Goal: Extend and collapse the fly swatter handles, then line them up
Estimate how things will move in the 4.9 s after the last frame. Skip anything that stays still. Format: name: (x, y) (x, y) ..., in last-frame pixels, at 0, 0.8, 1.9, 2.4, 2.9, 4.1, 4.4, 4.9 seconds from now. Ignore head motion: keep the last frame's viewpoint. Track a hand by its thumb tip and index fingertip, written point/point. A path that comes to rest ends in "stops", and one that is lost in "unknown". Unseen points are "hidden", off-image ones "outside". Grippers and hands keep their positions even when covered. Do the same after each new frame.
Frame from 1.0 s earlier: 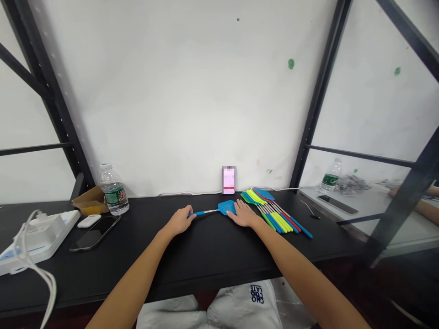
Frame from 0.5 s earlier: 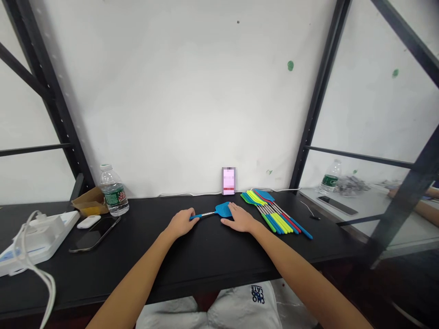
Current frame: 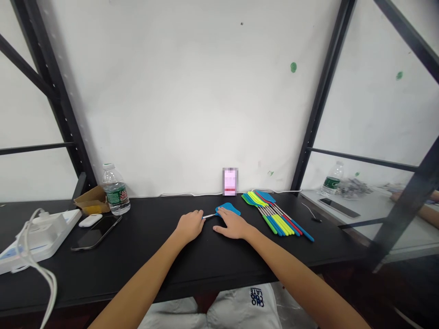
blue fly swatter head: (228, 209) (235, 210) (244, 212) (250, 221) stops
left hand: (204, 218)/(201, 219) (210, 221)/(206, 222) (212, 220)/(209, 223) (214, 224)/(211, 225) (216, 226)/(211, 226) (214, 225)/(206, 228) stops
right hand: (215, 229)/(216, 210) (221, 218)/(217, 211) (216, 219)/(215, 221) (216, 222)/(221, 224) stops

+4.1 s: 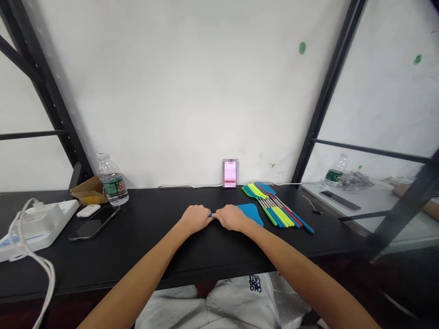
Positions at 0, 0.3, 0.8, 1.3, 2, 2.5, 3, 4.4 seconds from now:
blue handle grip: (209, 216) (210, 214) (210, 213) (208, 213) (197, 206) hidden hidden hidden
left hand: (213, 216)/(205, 219) (212, 214)/(206, 214) (213, 214)/(205, 216) (210, 215)/(202, 216) (215, 212)/(213, 213) (213, 217)/(212, 219) (216, 218)/(212, 221) (218, 218)/(210, 223)

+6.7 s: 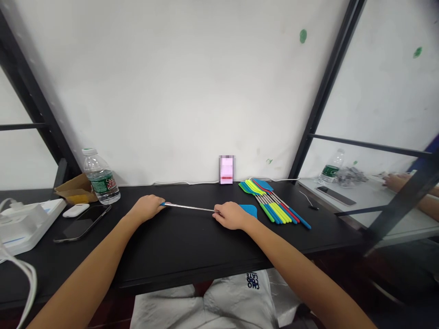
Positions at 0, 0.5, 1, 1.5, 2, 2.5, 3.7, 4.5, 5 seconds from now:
blue fly swatter head: (249, 210) (250, 212) (256, 185) (283, 168) (296, 187) (264, 187) (243, 181) (252, 177) (245, 179)
blue handle grip: (162, 204) (159, 204) (163, 205) (198, 217) (200, 219) (205, 217) (213, 209) (218, 206) (215, 209)
telescopic metal rod: (190, 207) (188, 207) (202, 195) (233, 198) (239, 206) (225, 206) hidden hidden hidden
left hand: (166, 205)/(161, 209) (163, 204)/(157, 208) (169, 205)/(164, 212) (206, 217)/(197, 227) (203, 222)/(195, 225) (210, 220)/(203, 226) (217, 208)/(209, 220) (218, 208)/(215, 217) (220, 208)/(211, 218)
right hand: (214, 215)/(219, 216) (215, 213)/(220, 217) (218, 202)/(215, 207) (251, 191)/(240, 190) (289, 185)/(278, 185) (251, 187)/(239, 188) (231, 180)/(228, 194) (241, 177)/(235, 192) (235, 179)/(231, 194)

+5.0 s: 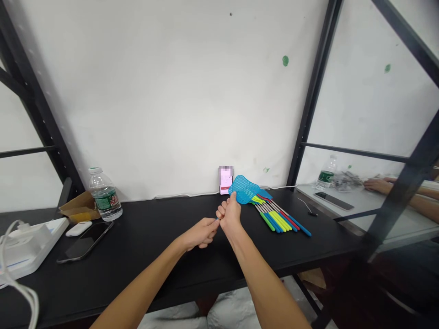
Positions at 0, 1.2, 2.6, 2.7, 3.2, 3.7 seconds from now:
blue fly swatter head: (244, 189) (265, 186) (229, 188) (232, 189) (222, 197) (215, 197)
blue handle grip: (217, 220) (202, 233) (189, 212) (191, 208) (181, 213) (181, 213)
telescopic metal rod: hidden (232, 213) (211, 223) (210, 221) (209, 214) (188, 241)
left hand: (221, 219)/(213, 230) (207, 232)/(198, 242) (191, 211)/(187, 211) (199, 207)/(196, 208) (212, 212)/(209, 221) (209, 212)/(204, 221)
right hand: (235, 190)/(231, 204) (257, 186)/(251, 198) (218, 195)/(219, 204) (219, 194)/(219, 204) (210, 201)/(213, 213) (207, 201)/(213, 210)

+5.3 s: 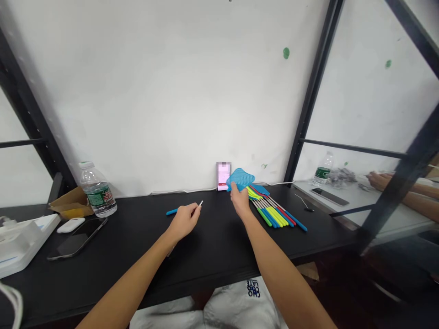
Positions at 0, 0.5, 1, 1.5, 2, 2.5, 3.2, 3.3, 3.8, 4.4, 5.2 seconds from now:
blue fly swatter head: (240, 179) (214, 202) (213, 205) (215, 204) (220, 194) (219, 193) (219, 194) (219, 193) (218, 193) (216, 192) (238, 186)
telescopic metal rod: (193, 213) (193, 222) (195, 222) (195, 223) (189, 229) (189, 230) (197, 217) (197, 217) (199, 215) (197, 216) (212, 208)
left hand: (202, 210)/(196, 221) (204, 214)/(199, 222) (204, 217)/(198, 225) (204, 218)/(198, 226) (205, 213)/(206, 218) (205, 213)/(206, 218) (205, 215)/(203, 221) (204, 215)/(201, 222) (204, 215)/(201, 223) (205, 213)/(205, 219) (205, 217)/(200, 226)
right hand: (229, 186)/(227, 195) (218, 202)/(221, 206) (219, 203)/(222, 206) (219, 200)/(223, 203) (218, 201)/(215, 201) (215, 198)/(214, 203) (214, 200)/(214, 206) (214, 200)/(215, 206) (214, 201)/(215, 207) (203, 206)/(205, 213) (225, 189)/(225, 196)

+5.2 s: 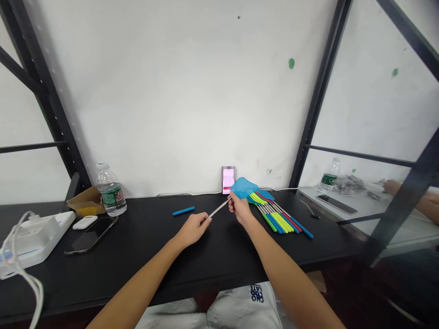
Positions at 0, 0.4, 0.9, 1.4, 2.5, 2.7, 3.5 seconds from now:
blue fly swatter head: (244, 189) (248, 189) (257, 190) (258, 190) (248, 189) (247, 189) (243, 190)
blue handle grip: (184, 211) (184, 211) (189, 211) (200, 212) (207, 215) stops
left hand: (211, 218)/(206, 227) (202, 210)/(201, 215) (187, 212)/(186, 212) (196, 214)/(198, 214) (207, 217)/(206, 221) (208, 218)/(206, 222) (211, 219)/(205, 227)
right hand: (230, 191)/(230, 198) (231, 191)/(230, 197) (238, 190)/(236, 196) (240, 190)/(238, 196) (231, 192)/(231, 199) stops

